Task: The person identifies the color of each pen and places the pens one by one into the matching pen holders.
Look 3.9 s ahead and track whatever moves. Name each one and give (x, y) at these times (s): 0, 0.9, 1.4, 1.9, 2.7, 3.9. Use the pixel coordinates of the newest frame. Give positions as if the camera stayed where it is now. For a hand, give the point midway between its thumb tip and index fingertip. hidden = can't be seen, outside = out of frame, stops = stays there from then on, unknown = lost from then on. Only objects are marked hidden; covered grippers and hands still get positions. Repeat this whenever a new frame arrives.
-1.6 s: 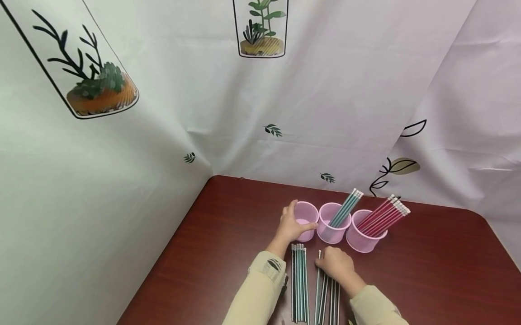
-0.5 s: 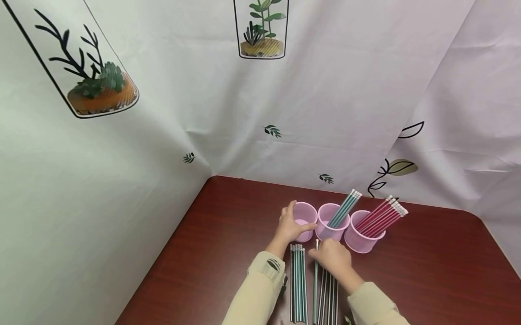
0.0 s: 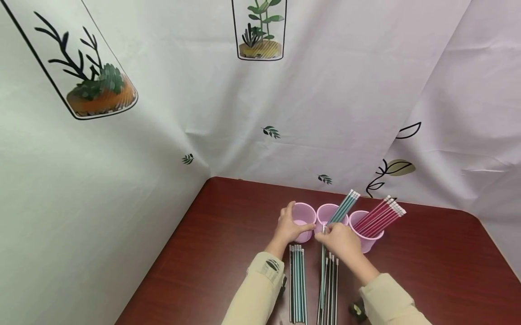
green striped pencil: (323, 269) (354, 205) (345, 215) hidden hidden hidden
green striped pencil: (304, 287) (304, 287) (304, 287) (304, 287) (308, 287) (322, 245)
right hand: (321, 239) (368, 192) (355, 206) (325, 238) (308, 272) (324, 229)

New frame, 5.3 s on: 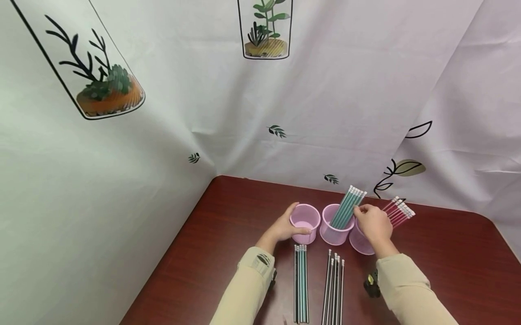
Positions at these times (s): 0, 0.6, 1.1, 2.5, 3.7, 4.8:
green striped pencil: (307, 283) (307, 283) (306, 284) (311, 276) (360, 193) hidden
right hand: (357, 210) (318, 244) (302, 272) (312, 263) (365, 193) unknown

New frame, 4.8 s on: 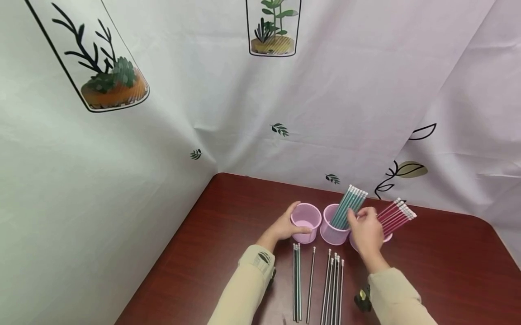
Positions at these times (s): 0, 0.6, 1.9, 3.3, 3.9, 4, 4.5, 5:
green striped pencil: (300, 283) (300, 283) (306, 281) (356, 213) stops
black striped pencil: (341, 294) (341, 294) (341, 294) (341, 294) (341, 294) (341, 294) (343, 294) (342, 278)

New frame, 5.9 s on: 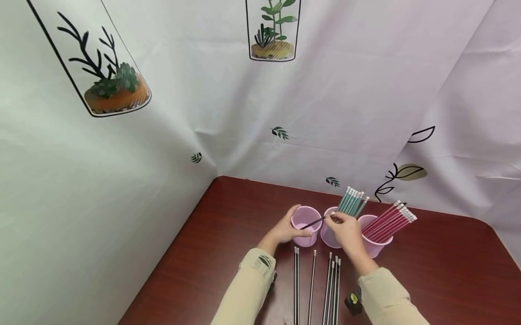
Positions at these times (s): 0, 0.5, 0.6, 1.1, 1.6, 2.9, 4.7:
black striped pencil: (295, 286) (295, 286) (295, 286) (295, 286) (295, 287) (284, 236) (322, 221)
left hand: (304, 221) (303, 220) (301, 218) (288, 253) (292, 261) (282, 204) (301, 254)
right hand: (327, 219) (370, 212) unknown

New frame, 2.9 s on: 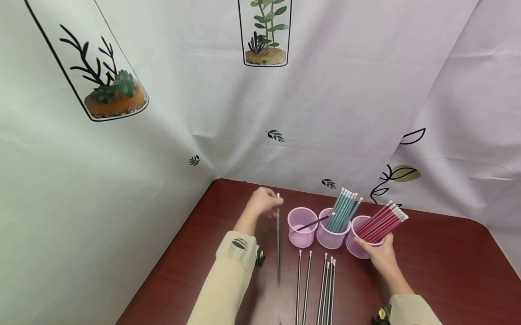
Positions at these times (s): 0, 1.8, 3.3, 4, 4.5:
black striped pencil: (278, 237) (316, 221) hidden hidden hidden
black striped pencil: (298, 288) (298, 288) (307, 273) (308, 204) (318, 215)
left hand: (277, 204) (296, 255) (306, 250) (307, 194) (321, 217)

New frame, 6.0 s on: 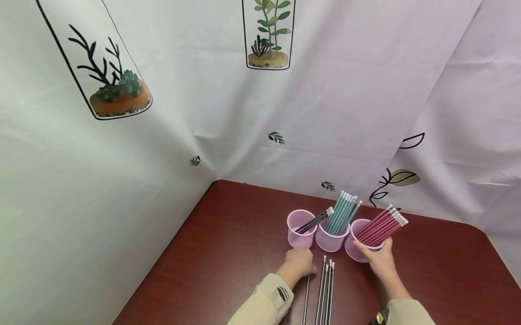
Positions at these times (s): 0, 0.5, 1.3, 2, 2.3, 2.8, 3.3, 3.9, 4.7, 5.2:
black striped pencil: (307, 292) (312, 276) (310, 209) (318, 221) hidden hidden hidden hidden hidden hidden
black striped pencil: (321, 291) (321, 291) (321, 291) (321, 291) (321, 291) (320, 290) (319, 289) (316, 282) (320, 220) (311, 212)
left hand: (309, 273) (317, 249) (310, 206) (317, 227) (323, 250) (318, 276) (317, 276) (320, 267) (319, 210) (311, 206)

